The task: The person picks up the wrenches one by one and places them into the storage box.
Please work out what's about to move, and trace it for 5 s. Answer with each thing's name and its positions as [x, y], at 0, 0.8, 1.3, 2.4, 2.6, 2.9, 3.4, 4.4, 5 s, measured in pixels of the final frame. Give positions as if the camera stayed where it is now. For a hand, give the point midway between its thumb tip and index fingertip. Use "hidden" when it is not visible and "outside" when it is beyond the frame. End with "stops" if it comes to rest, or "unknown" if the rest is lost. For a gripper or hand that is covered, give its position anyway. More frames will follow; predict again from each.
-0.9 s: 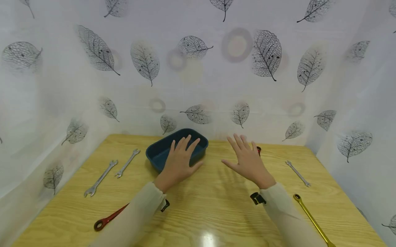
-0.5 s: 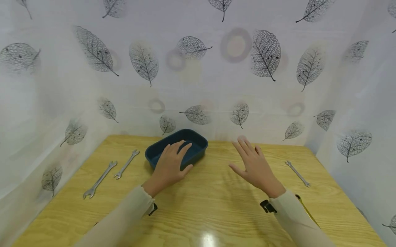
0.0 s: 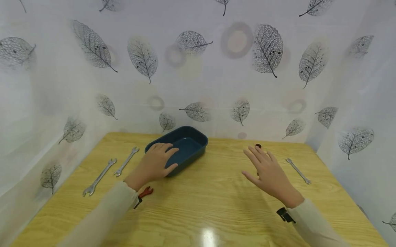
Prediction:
blue plastic storage box: [177, 150] [177, 150] [177, 150] [176, 150] [176, 151] [176, 151] [176, 151] [178, 149] [187, 151]
left hand: [177, 157] [159, 144] [158, 146] [149, 152] [150, 152] [149, 153] [150, 156] [147, 150] [155, 147]
right hand: [244, 162] [248, 163] [223, 146] [198, 133] [197, 134] [200, 138] [201, 138] [209, 141] [221, 147]

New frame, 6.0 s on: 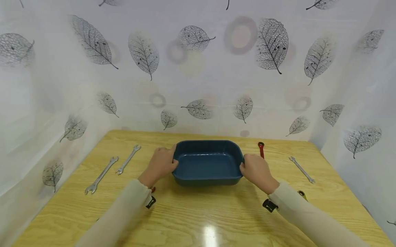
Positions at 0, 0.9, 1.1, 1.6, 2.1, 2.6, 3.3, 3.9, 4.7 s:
blue plastic storage box: [207, 163] [210, 171] stops
left hand: [175, 152] [177, 159] [177, 160] [177, 161] [178, 162] [176, 158] [177, 154] stops
right hand: [245, 167] [247, 176] [247, 177] [247, 179] [247, 177] [247, 177] [247, 177] [251, 173] [282, 176]

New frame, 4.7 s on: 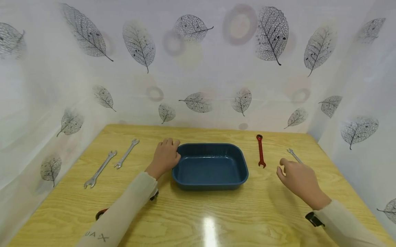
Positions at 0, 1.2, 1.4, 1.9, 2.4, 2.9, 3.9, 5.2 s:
gold combination wrench: [314, 207] [314, 207] [314, 207] [314, 207] [314, 207] [314, 207] [314, 208] [304, 196]
right hand: [280, 168] [301, 187] [305, 189] [309, 198] [309, 204] [308, 206] [310, 208] [301, 196]

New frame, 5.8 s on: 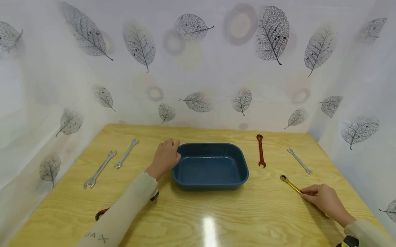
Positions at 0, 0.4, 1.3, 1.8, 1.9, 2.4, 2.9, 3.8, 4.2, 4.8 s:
gold combination wrench: [305, 196] [306, 191] [303, 193] [303, 193] [304, 191] [302, 182] [287, 164] [250, 144] [232, 143] [215, 148]
right hand: [302, 196] [302, 192] [299, 193] [301, 193] [302, 192] [299, 184] [286, 165] [248, 146] [231, 145] [214, 150]

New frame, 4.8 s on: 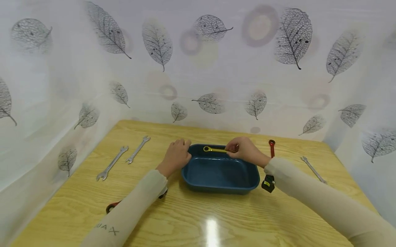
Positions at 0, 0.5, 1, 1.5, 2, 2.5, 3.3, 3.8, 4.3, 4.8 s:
gold combination wrench: [227, 151] [220, 152] [215, 152] [214, 156] [215, 158] [215, 161] stops
right hand: [226, 153] [218, 153] [212, 153] [211, 156] [213, 160] [216, 161] [214, 159] [213, 160] [217, 161] [219, 150]

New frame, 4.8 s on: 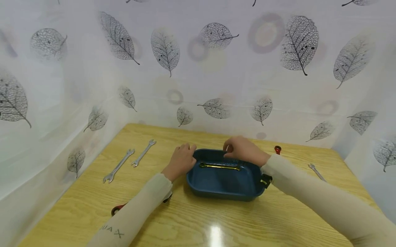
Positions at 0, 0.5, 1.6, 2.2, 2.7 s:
right hand: [223, 154] [238, 147] [294, 147] [316, 154] [323, 161]

